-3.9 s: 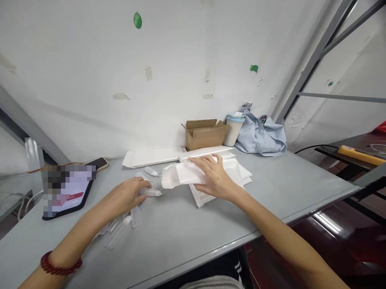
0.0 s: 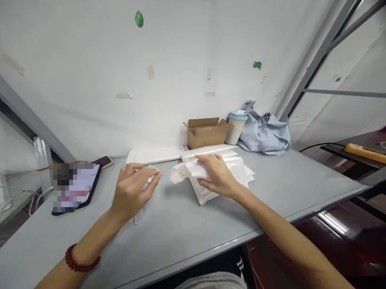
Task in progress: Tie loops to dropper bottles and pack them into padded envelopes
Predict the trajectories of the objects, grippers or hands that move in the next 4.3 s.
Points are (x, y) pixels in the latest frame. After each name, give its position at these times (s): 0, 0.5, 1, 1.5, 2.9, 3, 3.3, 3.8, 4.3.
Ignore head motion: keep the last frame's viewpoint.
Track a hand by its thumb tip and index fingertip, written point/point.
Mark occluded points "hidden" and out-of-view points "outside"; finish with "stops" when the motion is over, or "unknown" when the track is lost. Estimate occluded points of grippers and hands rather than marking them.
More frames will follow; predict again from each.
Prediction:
white padded envelope: (208, 168) (209, 167) (210, 166) (206, 172) (203, 185) (202, 183) (200, 181) (205, 178) (209, 182)
clear dropper bottle with loop: hidden (147, 176) (148, 169) (172, 181) hidden hidden hidden hidden hidden
left hand: (156, 174)/(158, 175) (146, 177)/(152, 181) (152, 172)/(150, 167) (173, 182)/(172, 180) (173, 191)/(178, 198) (172, 187)/(177, 191) (168, 178)/(166, 178) (172, 189)/(182, 180) (171, 189)/(180, 183)
right hand: (201, 176)/(195, 159) (202, 174)/(196, 156) (202, 172)/(198, 152) (199, 182)/(192, 160) (190, 199)/(179, 181) (190, 191)/(180, 179) (193, 184)/(179, 178) (195, 182)/(184, 175) (196, 194)/(186, 191)

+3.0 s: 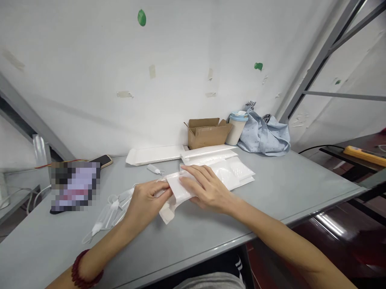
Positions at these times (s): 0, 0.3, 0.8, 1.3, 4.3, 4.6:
white padded envelope: (202, 183) (201, 181) (207, 178) (212, 181) (222, 161) (222, 161)
left hand: (172, 187)/(177, 191) (168, 178)/(166, 177) (172, 188)/(182, 179) (171, 189)/(180, 183) (161, 159)/(159, 159) (161, 158)/(159, 157)
right hand: (190, 191)/(180, 179) (193, 184)/(179, 178) (196, 182)/(184, 175) (196, 194)/(187, 191) (204, 159)/(200, 162) (199, 161)/(196, 160)

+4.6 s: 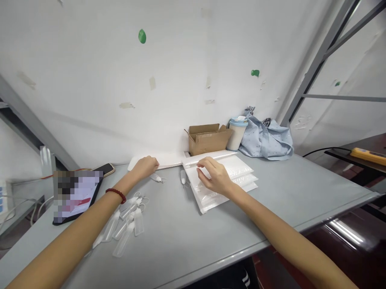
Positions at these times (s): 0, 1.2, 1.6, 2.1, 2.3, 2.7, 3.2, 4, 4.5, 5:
white padded envelope: (162, 160) (180, 179) (184, 180) (196, 198) (195, 198) (200, 195) (202, 200) (202, 205) stops
clear dropper bottle with loop: (156, 177) (156, 177) (156, 177) (156, 177) (156, 177) (155, 178) (156, 179) (165, 180) hidden hidden
clear dropper bottle with loop: (139, 223) (139, 223) (139, 223) (139, 223) (139, 223) (139, 223) (139, 223) (139, 223) (139, 223) (147, 220)
left hand: (162, 166)/(160, 164) (178, 201)/(180, 202) (154, 177)/(154, 168) (170, 202)/(168, 204) (168, 195)/(160, 205) (148, 185)/(157, 177) (155, 186)/(161, 184) (163, 178)/(161, 177) (155, 186)/(158, 189) (147, 220)/(157, 217)
right hand: (199, 169)/(196, 167) (187, 202)/(186, 166) (191, 200)/(184, 175) (183, 214)/(176, 195) (186, 207)/(177, 198) (190, 199)/(183, 187) (190, 198)/(184, 185) (188, 198)/(184, 183) stops

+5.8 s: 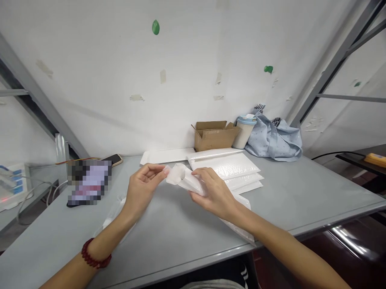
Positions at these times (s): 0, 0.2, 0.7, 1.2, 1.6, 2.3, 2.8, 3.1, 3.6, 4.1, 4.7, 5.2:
white padded envelope: (210, 197) (211, 199) (210, 199) (209, 198) (209, 199) (209, 200) (207, 201) (206, 200) (198, 208) (208, 215) (207, 213) (210, 205)
clear dropper bottle with loop: hidden hidden hidden (141, 192) (150, 183) (174, 185) hidden hidden hidden hidden hidden hidden
left hand: (169, 170)/(167, 169) (173, 174)/(176, 180) (168, 173)/(177, 183) (143, 192)/(147, 191) (154, 177)/(156, 172) (177, 184)/(176, 186) unknown
right hand: (194, 191)/(192, 176) (194, 191)/(192, 177) (193, 195)/(190, 180) (192, 195)/(189, 180) (193, 195)/(189, 180) (192, 196)/(188, 182) (190, 203)/(184, 187) (189, 201)/(185, 183) (178, 232)/(172, 200) (183, 206)/(183, 184) (184, 222)/(173, 193) (197, 209)/(176, 203)

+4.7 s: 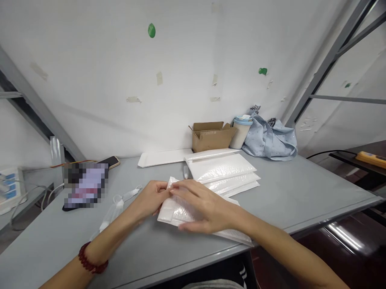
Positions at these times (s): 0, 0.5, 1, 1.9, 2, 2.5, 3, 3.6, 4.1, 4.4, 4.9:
white padded envelope: (204, 214) (207, 206) (211, 158) (219, 161) (219, 161) (219, 161) (217, 158) stops
white padded envelope: (165, 157) (165, 157) (165, 157) (165, 157) (169, 156) (167, 157) (179, 158) (192, 192) (200, 210) (198, 216) (205, 215)
clear dropper bottle with loop: (186, 172) (186, 172) (186, 172) (186, 172) (186, 172) (186, 172) (186, 172) (186, 172) (186, 172) (186, 172) (168, 176)
left hand: (181, 189)/(177, 199) (171, 192)/(180, 179) (182, 165)/(169, 176) (161, 163)/(160, 162) (160, 162)/(159, 162) (154, 159)/(153, 159) (143, 165)/(150, 159) (150, 165)/(155, 158) (173, 203)/(177, 200) (175, 210)/(172, 212) (179, 177)/(174, 179)
right hand: (182, 223)/(171, 194) (194, 210)/(173, 204) (283, 133)/(261, 126) (212, 173)/(207, 159) (212, 173)/(208, 160) (212, 173)/(208, 159) (219, 156)/(212, 152) (211, 178)/(204, 168) (189, 223)/(182, 185) (188, 244)/(174, 197) (194, 234)/(183, 208)

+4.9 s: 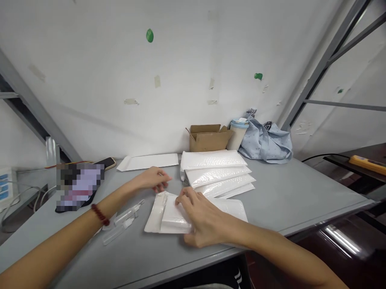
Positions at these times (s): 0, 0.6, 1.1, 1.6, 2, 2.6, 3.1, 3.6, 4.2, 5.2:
white padded envelope: (197, 216) (197, 208) (194, 210) (195, 210) (194, 211) (194, 212) (193, 212) (192, 213) (196, 212) (186, 213)
clear dropper bottle with loop: (164, 177) (160, 172) (162, 192) hidden hidden hidden hidden hidden hidden hidden
clear dropper bottle with loop: (127, 214) (127, 214) (127, 214) (127, 214) (147, 187) (161, 198) hidden hidden hidden hidden
clear dropper bottle with loop: (117, 232) (117, 232) (117, 232) (117, 232) (117, 232) (117, 232) (117, 242) (142, 198) hidden hidden
left hand: (175, 179)/(170, 181) (166, 174)/(164, 167) (166, 193)/(164, 195) (146, 199)/(143, 200) (141, 174)/(139, 179) (160, 202)/(149, 214) (140, 225)/(139, 219) (138, 189)/(135, 187) (165, 206)/(170, 211) (168, 200)/(173, 188)
right hand: (188, 236)/(177, 209) (184, 224)/(176, 203) (183, 215)/(179, 193) (182, 213)/(180, 191) (182, 213)/(180, 191) (181, 216)/(177, 194) (181, 215)/(176, 196) (182, 214)/(177, 194) (182, 216)/(176, 197) (177, 204)/(185, 179)

